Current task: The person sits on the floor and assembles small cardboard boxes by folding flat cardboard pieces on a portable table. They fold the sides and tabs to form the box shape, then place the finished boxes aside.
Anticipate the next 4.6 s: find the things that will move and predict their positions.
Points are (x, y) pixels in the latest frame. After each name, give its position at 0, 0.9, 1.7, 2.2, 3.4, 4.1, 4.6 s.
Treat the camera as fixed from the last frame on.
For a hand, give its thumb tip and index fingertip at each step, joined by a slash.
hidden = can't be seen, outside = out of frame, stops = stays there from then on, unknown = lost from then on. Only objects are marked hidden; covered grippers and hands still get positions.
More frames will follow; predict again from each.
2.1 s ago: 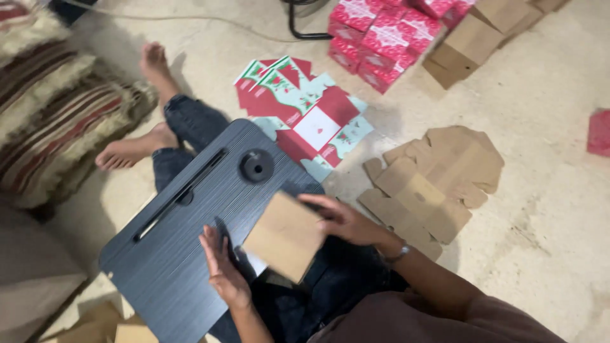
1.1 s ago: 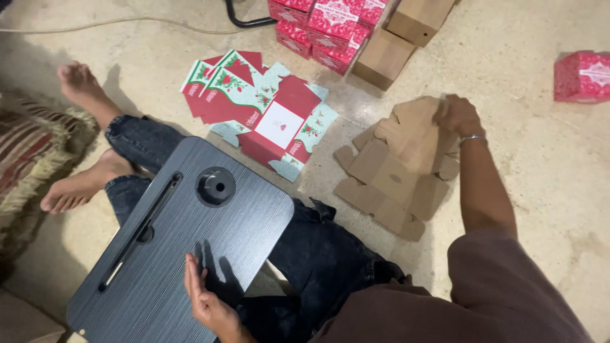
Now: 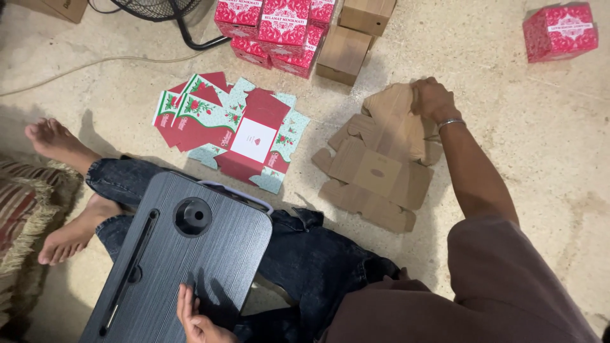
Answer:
wood-grain fold-up cardboard box: (386, 152) (385, 157) (389, 157) (53, 329) outside (193, 334) outside
left hand: (192, 318)/(188, 290) (191, 319)/(190, 293) (196, 310)/(192, 290) (199, 321)/(193, 294) (101, 338)/(93, 329) (194, 334)/(177, 323) (188, 317)/(164, 300)
right hand: (414, 114)/(411, 87) (413, 117)/(415, 96) (412, 109)/(419, 98) (276, 133)/(210, 128) outside/(174, 329) (190, 320)/(163, 294) (214, 335)/(206, 331)

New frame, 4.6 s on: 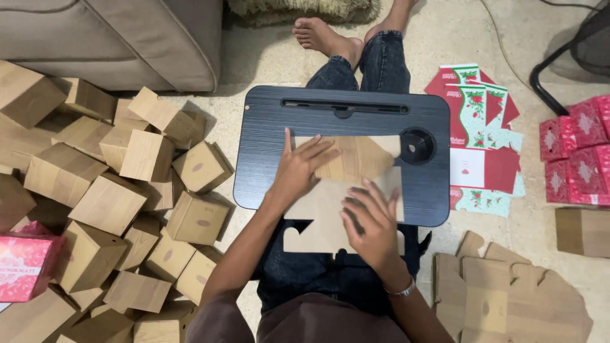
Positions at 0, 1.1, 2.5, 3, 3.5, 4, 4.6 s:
wood-grain fold-up cardboard box: (343, 193) (344, 182) (340, 153) (328, 138) (327, 135) (325, 142) (309, 181)
left hand: (321, 174)/(343, 153) (314, 218)/(341, 206) (339, 229)/(345, 208) (334, 187)/(344, 164) (343, 200)/(323, 158) (341, 221)/(340, 210) (356, 209)/(366, 189)
right hand: (341, 211)/(343, 203) (320, 184)/(313, 154) (358, 225)/(350, 210) (341, 182)/(346, 154) (370, 181)/(395, 148) (377, 178)/(381, 181) (380, 174)/(374, 164)

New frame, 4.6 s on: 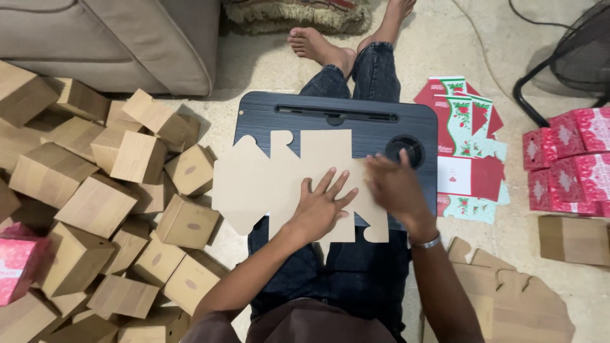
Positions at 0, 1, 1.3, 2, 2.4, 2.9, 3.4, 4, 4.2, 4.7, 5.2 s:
wood-grain fold-up cardboard box: (300, 186) (295, 190) (299, 194) (302, 187) (302, 183) (303, 177) (298, 180) (302, 178) (304, 178) (315, 175) (319, 173)
left hand: (347, 214)/(356, 194) (320, 190)/(321, 176) (288, 173)/(292, 135) (286, 182)/(289, 164) (259, 177)/(258, 147) (241, 165)/(233, 154) (253, 244)/(245, 177) (250, 203)/(238, 167) (247, 205)/(260, 195) (295, 226)/(270, 186) (296, 191)/(273, 180)
right hand: (370, 180)/(364, 170) (319, 189)/(330, 162) (324, 176)/(331, 162) (284, 180)/(285, 143) (268, 178)/(281, 158) (275, 175)/(267, 138) (266, 181)/(253, 161) (258, 206)/(254, 158) (257, 207)/(255, 158) (312, 215)/(294, 188) (300, 187)/(305, 148)

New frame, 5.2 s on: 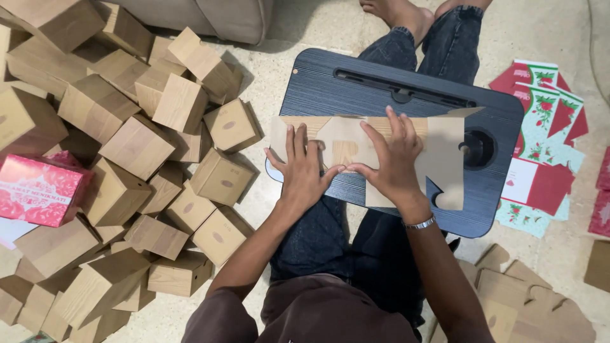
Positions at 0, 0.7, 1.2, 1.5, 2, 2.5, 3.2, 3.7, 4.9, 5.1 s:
wood-grain fold-up cardboard box: (372, 154) (355, 153) (358, 154) (345, 159) (345, 156) (363, 167) (349, 173) (367, 144) (411, 119) (411, 119)
left hand: (343, 169)/(320, 153) (347, 205)/(343, 158) (351, 172)/(353, 147) (332, 173)/(335, 147) (343, 179)/(337, 162) (376, 204)/(379, 198) (382, 194)/(392, 192) (341, 181)/(328, 149) (330, 154)/(337, 143) (384, 192)/(388, 180)
right hand: (348, 166)/(363, 125) (385, 197)/(389, 192) (383, 185)/(400, 151) (407, 232)/(404, 205) (401, 193)/(420, 191) (439, 200)/(431, 202) (399, 194)/(398, 183) (394, 186)/(395, 185) (346, 242)/(347, 215) (428, 196)/(427, 191)

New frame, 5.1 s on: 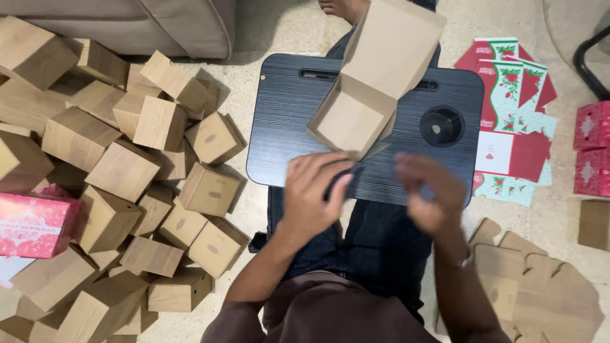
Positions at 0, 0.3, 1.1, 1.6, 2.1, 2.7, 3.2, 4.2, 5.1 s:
wood-grain fold-up cardboard box: (362, 100) (361, 93) (370, 107) (372, 108) (370, 112) (375, 113) (377, 113) (376, 135) (367, 155)
left hand: (352, 175)/(354, 164) (366, 136)/(363, 130) (355, 146)/(364, 132) (356, 146)/(363, 131) (354, 149)/(365, 129) (339, 151)/(331, 150) (363, 160)/(363, 150) (363, 66)/(376, 60) (313, 133)/(328, 97)
right hand: (396, 174)/(393, 169) (388, 128)/(386, 125) (367, 135)/(361, 126) (370, 136)/(366, 127) (374, 142)/(371, 140) (364, 143)/(360, 136) (360, 152)/(358, 148) (418, 76)/(413, 56) (406, 152)/(416, 107)

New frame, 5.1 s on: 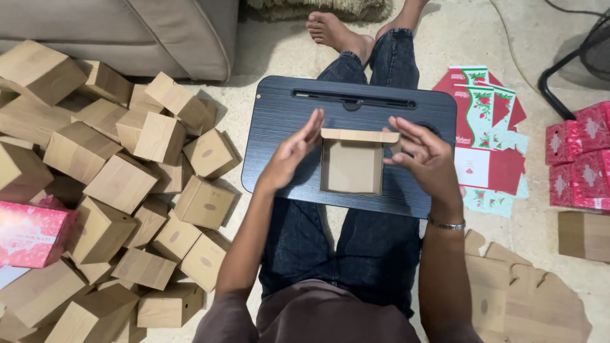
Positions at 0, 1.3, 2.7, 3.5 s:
left hand: (305, 140)/(319, 109) (327, 173)/(335, 134) (337, 183)/(345, 165) (347, 183)/(329, 152)
right hand: (390, 159)/(398, 119) (385, 169)/(388, 138) (372, 186)/(367, 168) (375, 181)/(391, 152)

